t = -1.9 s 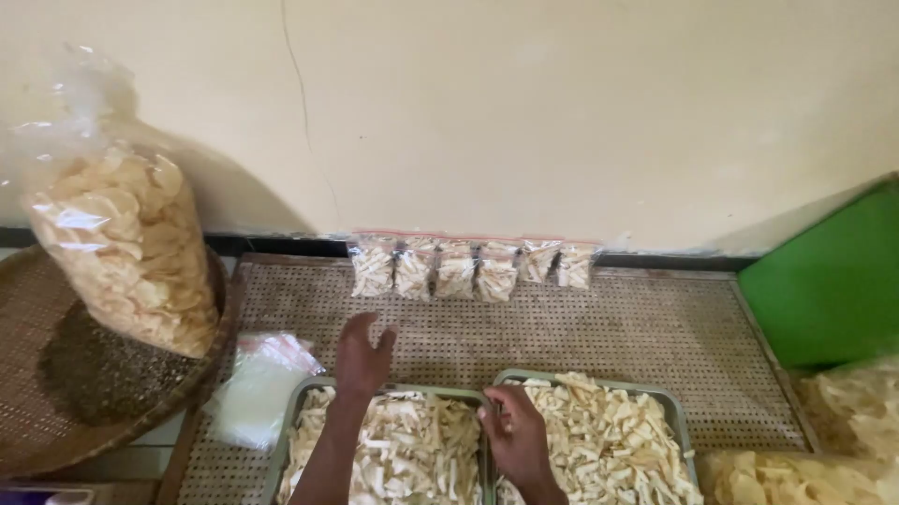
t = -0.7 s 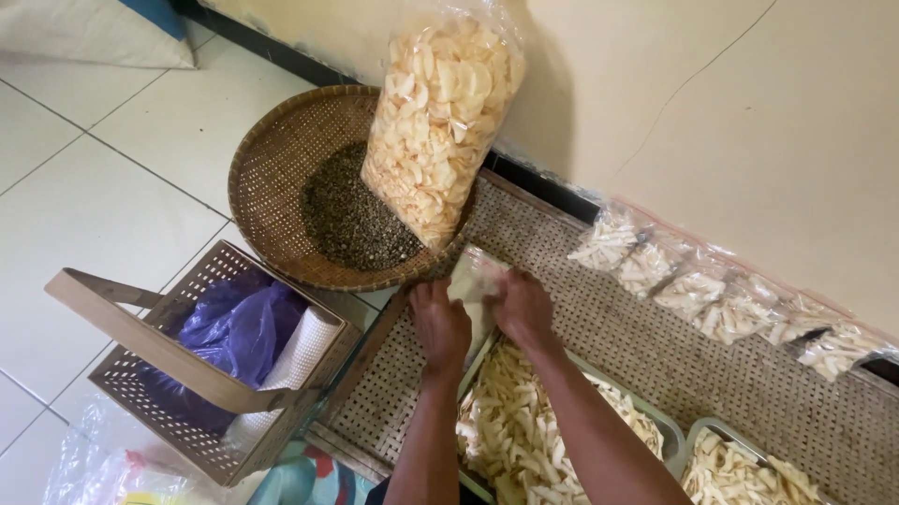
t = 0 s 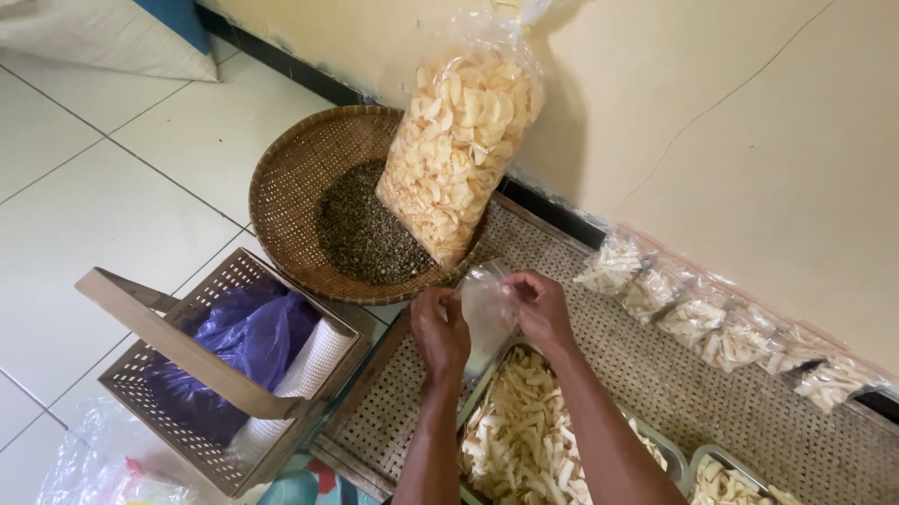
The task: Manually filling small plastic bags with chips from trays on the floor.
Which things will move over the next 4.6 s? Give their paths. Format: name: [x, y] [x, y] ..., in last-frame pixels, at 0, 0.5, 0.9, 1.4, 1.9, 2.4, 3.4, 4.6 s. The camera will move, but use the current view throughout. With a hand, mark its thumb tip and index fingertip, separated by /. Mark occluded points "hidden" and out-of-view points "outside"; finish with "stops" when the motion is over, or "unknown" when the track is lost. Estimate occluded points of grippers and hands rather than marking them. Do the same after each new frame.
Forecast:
small clear zip bag: [485, 299] [486, 301] [515, 321] [648, 504] outside outside outside outside
left hand: [455, 297]/[457, 299] [459, 302]/[454, 298] [549, 342]/[532, 341] outside outside outside outside outside
right hand: [501, 292]/[499, 282] [512, 303]/[509, 295] [534, 335]/[556, 358] outside outside outside outside outside

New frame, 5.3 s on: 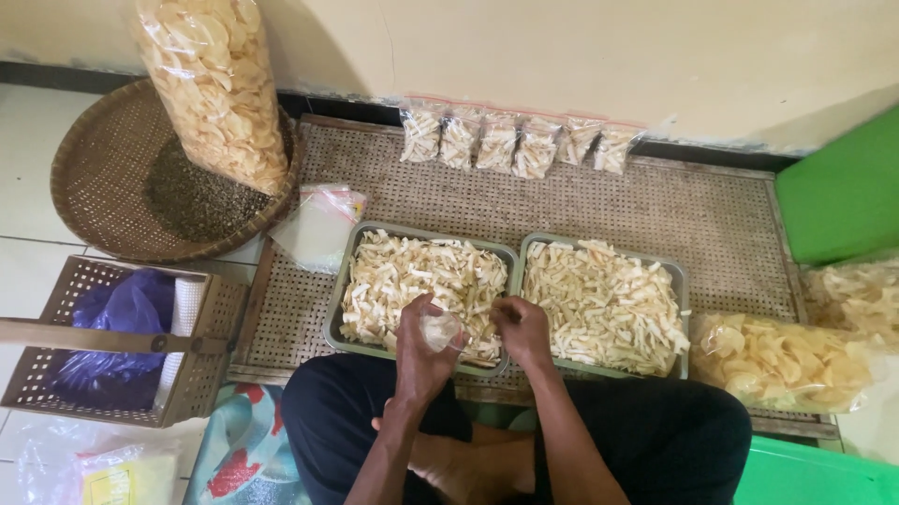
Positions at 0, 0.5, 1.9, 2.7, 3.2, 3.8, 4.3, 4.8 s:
small clear zip bag: [440, 331] [456, 322] [442, 310] [391, 329] [427, 326] [464, 329] [465, 326] [455, 329]
pale chip stick: hidden hidden hidden hidden [474, 286] [465, 311] hidden hidden
left hand: [465, 335]/[428, 293] [478, 329]/[450, 287] [459, 320]/[437, 288] [414, 326]/[379, 314] [449, 335]/[416, 297] [487, 344]/[464, 299] [493, 338]/[468, 300] [470, 327]/[457, 309]
right hand: [489, 312]/[489, 305] [492, 308]/[486, 299] [477, 299]/[480, 302] [453, 300]/[454, 293] [477, 298]/[483, 288] [468, 323]/[467, 317] [472, 316]/[464, 316] [481, 308]/[487, 307]

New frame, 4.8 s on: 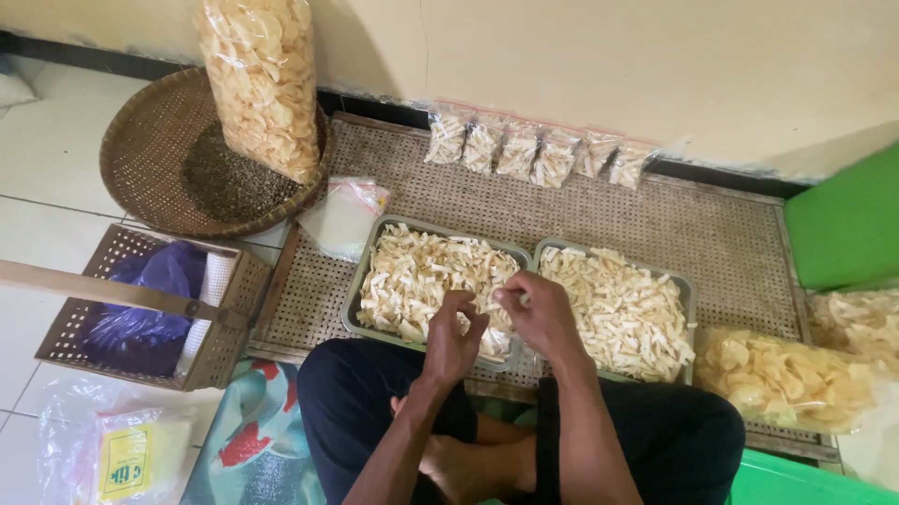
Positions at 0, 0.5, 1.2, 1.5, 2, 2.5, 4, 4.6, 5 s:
small clear zip bag: [471, 317] [465, 336] [484, 303] [483, 296] [484, 293] [469, 291] [463, 309] [426, 286] [439, 287]
left hand: [485, 317]/[474, 298] [479, 337]/[465, 317] [506, 329]/[484, 305] [473, 312]/[468, 303] [467, 310]/[469, 306] [479, 302]/[460, 309] [446, 314]/[447, 315] [414, 294]/[417, 289] [427, 297]/[431, 293]
right hand: [498, 299]/[503, 298] [516, 346]/[514, 347] [500, 299]/[485, 282] [490, 301]/[504, 273] [482, 302]/[491, 283] [483, 292]/[495, 304] [470, 302]/[470, 301] [459, 306]/[469, 294] [477, 311]/[484, 308]

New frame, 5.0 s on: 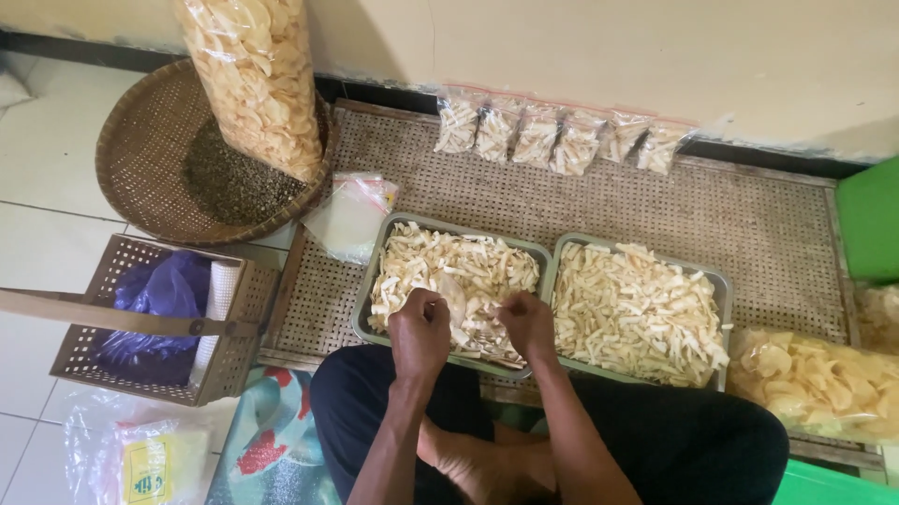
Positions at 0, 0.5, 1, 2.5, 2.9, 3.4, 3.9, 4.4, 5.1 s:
small clear zip bag: [452, 297] [469, 289] [481, 296] [455, 300] [464, 296] [477, 298] [479, 299] [481, 301] [452, 297]
pale chip stick: [493, 311] [509, 288] hidden hidden hidden hidden hidden hidden hidden
pale chip stick: hidden hidden hidden hidden [516, 289] [488, 298] hidden hidden hidden
left hand: [439, 309]/[443, 305] [466, 302]/[465, 301] [480, 314]/[480, 323] [440, 305]/[445, 307] [453, 304]/[457, 305] [465, 308]/[469, 312] [459, 306]/[465, 307] [474, 313]/[475, 314] [439, 302]/[442, 300]
right hand: [493, 315]/[500, 311] [518, 305]/[523, 298] [483, 314]/[500, 313] [477, 305]/[479, 298] [515, 287]/[521, 285] [496, 299]/[494, 297] [494, 314]/[492, 315] [492, 318]/[490, 310] [521, 284]/[523, 277]

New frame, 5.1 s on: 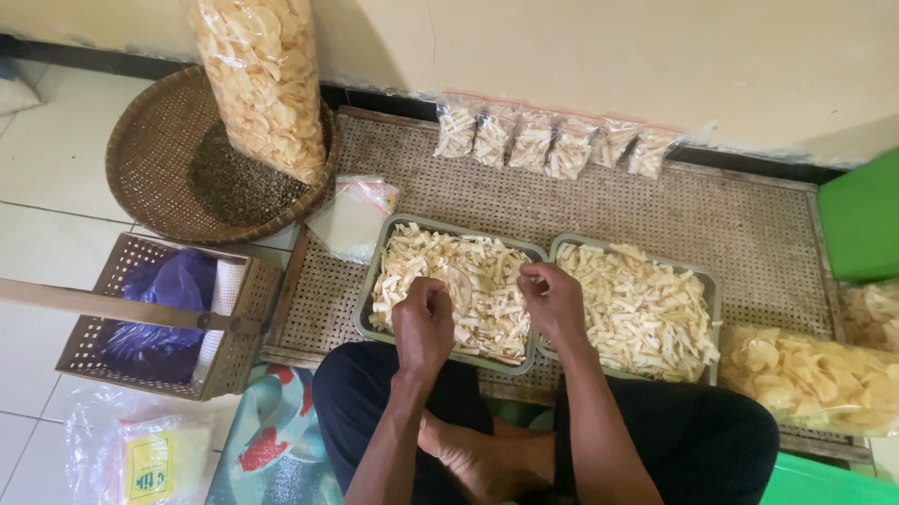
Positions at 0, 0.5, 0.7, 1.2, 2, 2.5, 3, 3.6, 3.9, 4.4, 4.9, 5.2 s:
small clear zip bag: [452, 290] [446, 296] [449, 295] [452, 297] [460, 295] [472, 290] [470, 286] [469, 291] [471, 290] [472, 275] [450, 264] [444, 261]
pale chip stick: hidden hidden hidden hidden [484, 306] [503, 279] hidden hidden hidden hidden hidden hidden
left hand: [439, 296]/[443, 294] [430, 302]/[434, 299] [432, 302]/[437, 299] [438, 302]/[442, 301] [443, 297]/[447, 294] [462, 298]/[463, 295] [468, 300]/[472, 301] [449, 288]/[455, 290] [452, 281]/[456, 282] [446, 269]/[446, 274] [433, 267]/[437, 274] [431, 269]/[434, 276]
right hand: [519, 280]/[521, 274] [480, 303]/[494, 292] [478, 311]/[492, 299] [472, 313]/[480, 307] [483, 313]/[491, 306] [500, 284]/[514, 278] [478, 300]/[476, 294] [498, 315]/[479, 307] [491, 304]/[485, 295] [491, 283]/[483, 278] [488, 292]/[492, 278] [471, 300]/[474, 270]

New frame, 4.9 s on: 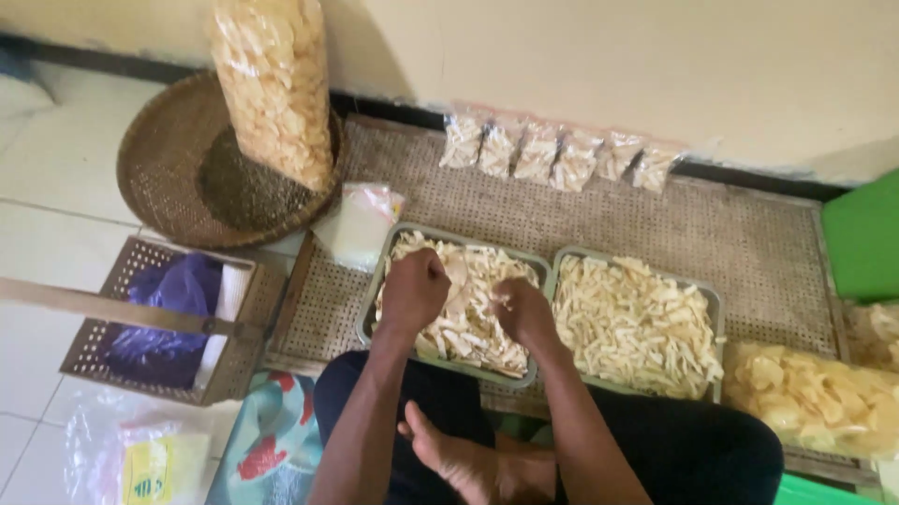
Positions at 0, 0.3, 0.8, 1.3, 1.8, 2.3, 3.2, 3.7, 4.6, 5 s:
small clear zip bag: [454, 272] [448, 269] [455, 278] [465, 284] [474, 296] [473, 299] [472, 290] [458, 284] [469, 292] [481, 293]
pale chip stick: hidden hidden hidden hidden hidden hidden hidden hidden [510, 292] [487, 297]
left hand: [436, 275]/[440, 281] [434, 277]/[438, 283] [446, 289]/[450, 296] [459, 297]/[464, 304] [463, 303]/[465, 311] [467, 303]/[469, 305] [464, 302]/[465, 301] [444, 295]/[445, 293] [455, 302]/[456, 300] [475, 309]/[474, 308]
right hand: [491, 301]/[495, 286] [473, 308]/[477, 278] [495, 305]/[498, 302] [494, 284]/[493, 289] [476, 308]/[485, 314] [472, 304]/[477, 307] [481, 292]/[480, 289] [478, 357]/[481, 327] [508, 309]/[513, 310] [487, 315]/[491, 315]

